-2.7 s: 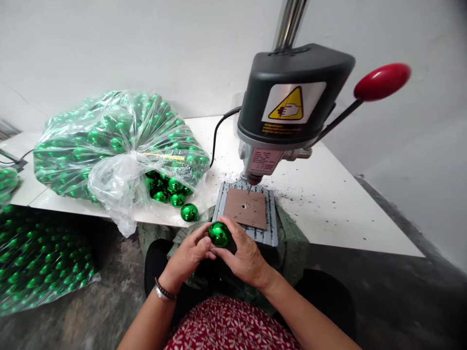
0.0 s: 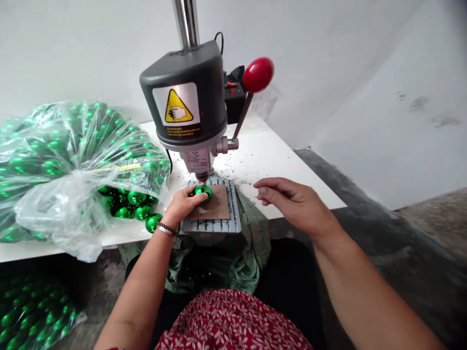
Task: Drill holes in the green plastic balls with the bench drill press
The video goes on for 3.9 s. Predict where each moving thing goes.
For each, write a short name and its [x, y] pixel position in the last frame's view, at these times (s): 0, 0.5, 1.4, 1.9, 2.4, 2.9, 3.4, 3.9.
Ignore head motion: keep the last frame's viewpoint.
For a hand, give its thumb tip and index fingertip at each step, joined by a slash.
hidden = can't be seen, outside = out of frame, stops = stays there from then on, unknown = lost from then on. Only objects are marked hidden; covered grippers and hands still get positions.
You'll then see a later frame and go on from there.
drill press feed lever with red knob: [250, 95] [250, 95] [250, 95] [250, 95] [250, 95] [243, 108] [242, 131] [236, 149]
left hand: [207, 195]/[206, 188] [213, 205]/[210, 189] stops
right hand: [258, 189]/[253, 187] [255, 200]/[251, 198] [248, 93]/[245, 81] unknown

